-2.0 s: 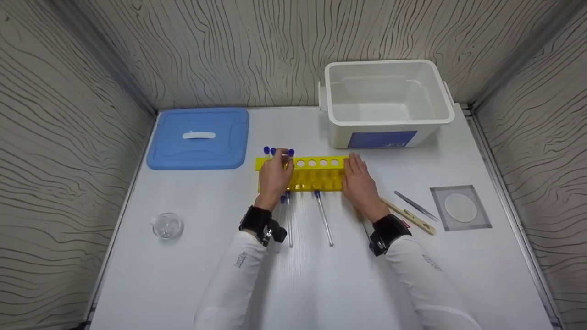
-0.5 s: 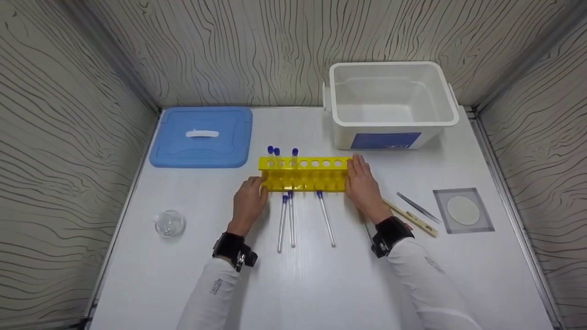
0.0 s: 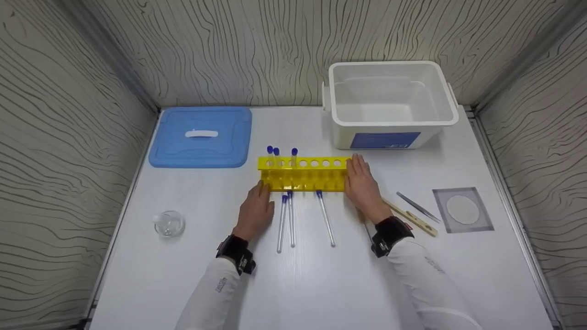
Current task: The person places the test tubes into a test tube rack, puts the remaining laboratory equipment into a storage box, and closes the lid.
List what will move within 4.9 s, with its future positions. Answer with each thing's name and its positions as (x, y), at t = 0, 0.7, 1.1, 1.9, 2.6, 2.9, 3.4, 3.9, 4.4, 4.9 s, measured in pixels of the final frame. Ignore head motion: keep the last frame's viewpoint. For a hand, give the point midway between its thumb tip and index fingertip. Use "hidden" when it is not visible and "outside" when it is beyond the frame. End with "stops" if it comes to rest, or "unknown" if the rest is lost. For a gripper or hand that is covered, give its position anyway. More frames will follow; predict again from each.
blue-capped test tube: (327, 219) (327, 219) (327, 219) (327, 219) (327, 219) (326, 219) (328, 219) (331, 216) (329, 196) (328, 177)
right hand: (354, 176) (355, 176) (355, 173) (331, 206) (329, 213) (329, 215) (329, 211) (330, 207) (332, 188) (335, 171)

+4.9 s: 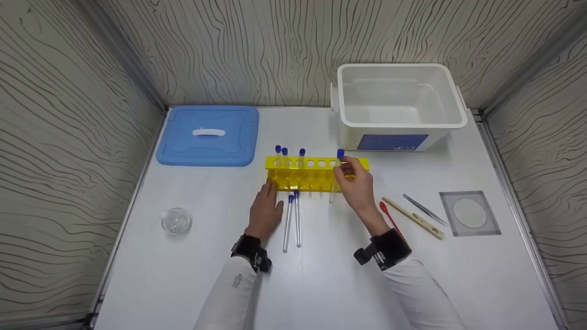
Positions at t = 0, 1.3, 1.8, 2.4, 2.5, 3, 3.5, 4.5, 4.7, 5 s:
blue-capped test tube: (336, 177) (324, 150) (315, 157) (311, 166) stops
right hand: (343, 172) (333, 151) (324, 154) (319, 163) (319, 164) (318, 165) (328, 168) (312, 203) (309, 208) (306, 212)

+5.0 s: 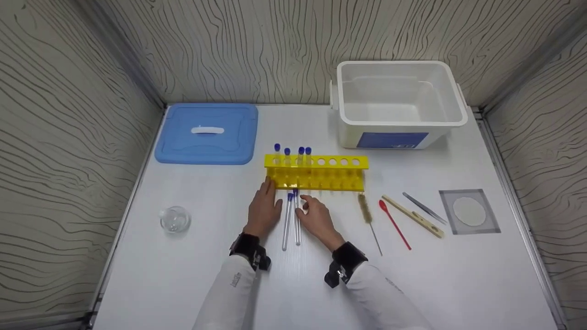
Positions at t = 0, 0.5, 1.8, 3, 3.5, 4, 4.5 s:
blue-capped test tube: (297, 217) (297, 217) (308, 214) (327, 175) (334, 153) (330, 153) (324, 158)
right hand: (306, 211) (303, 211) (310, 209) (334, 173) (342, 157) (340, 156) (333, 159)

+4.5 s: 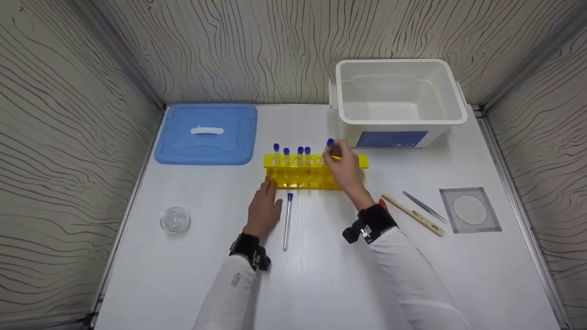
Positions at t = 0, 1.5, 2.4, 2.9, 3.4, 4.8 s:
blue-capped test tube: (287, 222) (287, 222) (287, 222) (287, 222) (287, 222) (303, 221)
right hand: (332, 158) (329, 165) (334, 164) (316, 183) (305, 201) (305, 212)

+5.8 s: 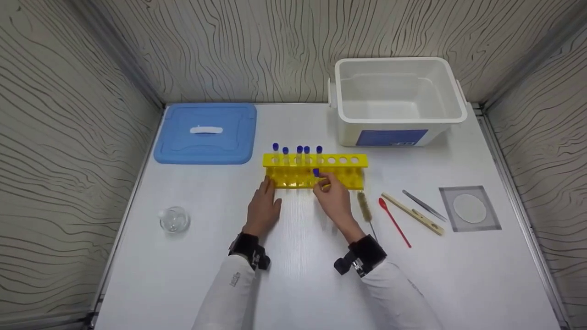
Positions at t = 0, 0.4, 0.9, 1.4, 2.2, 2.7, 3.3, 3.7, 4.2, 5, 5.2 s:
blue-capped test tube: (324, 196) (333, 185) (343, 168) (344, 153) (338, 148) (335, 157) (331, 163) stops
right hand: (323, 188) (340, 172) (351, 159) (353, 149) (348, 147) (345, 155) (342, 161) (341, 162) (343, 161) (350, 169) (350, 172)

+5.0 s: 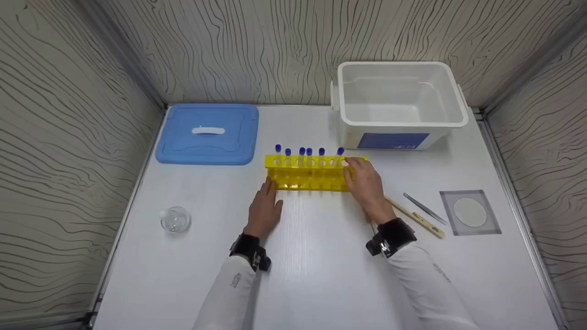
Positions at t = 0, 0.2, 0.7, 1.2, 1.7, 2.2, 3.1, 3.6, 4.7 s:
yellow test tube rack: (316, 173) (316, 173) (316, 173) (318, 173) (328, 172) (346, 170) (372, 169) (385, 169) (409, 168)
blue-capped test tube: (309, 167) (309, 167) (309, 167) (309, 167) (322, 165) (340, 163) (367, 163) (383, 163) (406, 162)
blue-capped test tube: (320, 167) (320, 167) (320, 167) (320, 167) (332, 165) (350, 163) (378, 163) (393, 163) (417, 162)
blue-capped test tube: (333, 166) (333, 166) (333, 166) (333, 166) (345, 164) (364, 163) (392, 163) (407, 163) (432, 162)
blue-capped test tube: (301, 166) (301, 166) (301, 166) (301, 166) (312, 164) (330, 163) (357, 162) (371, 161) (395, 161)
left hand: (285, 197) (285, 197) (285, 197) (285, 198) (285, 199) (284, 197) (291, 177) (315, 154) (358, 141)
right hand: (351, 172) (351, 175) (347, 177) (350, 177) (360, 176) (378, 175) (407, 176) (422, 176) (447, 175)

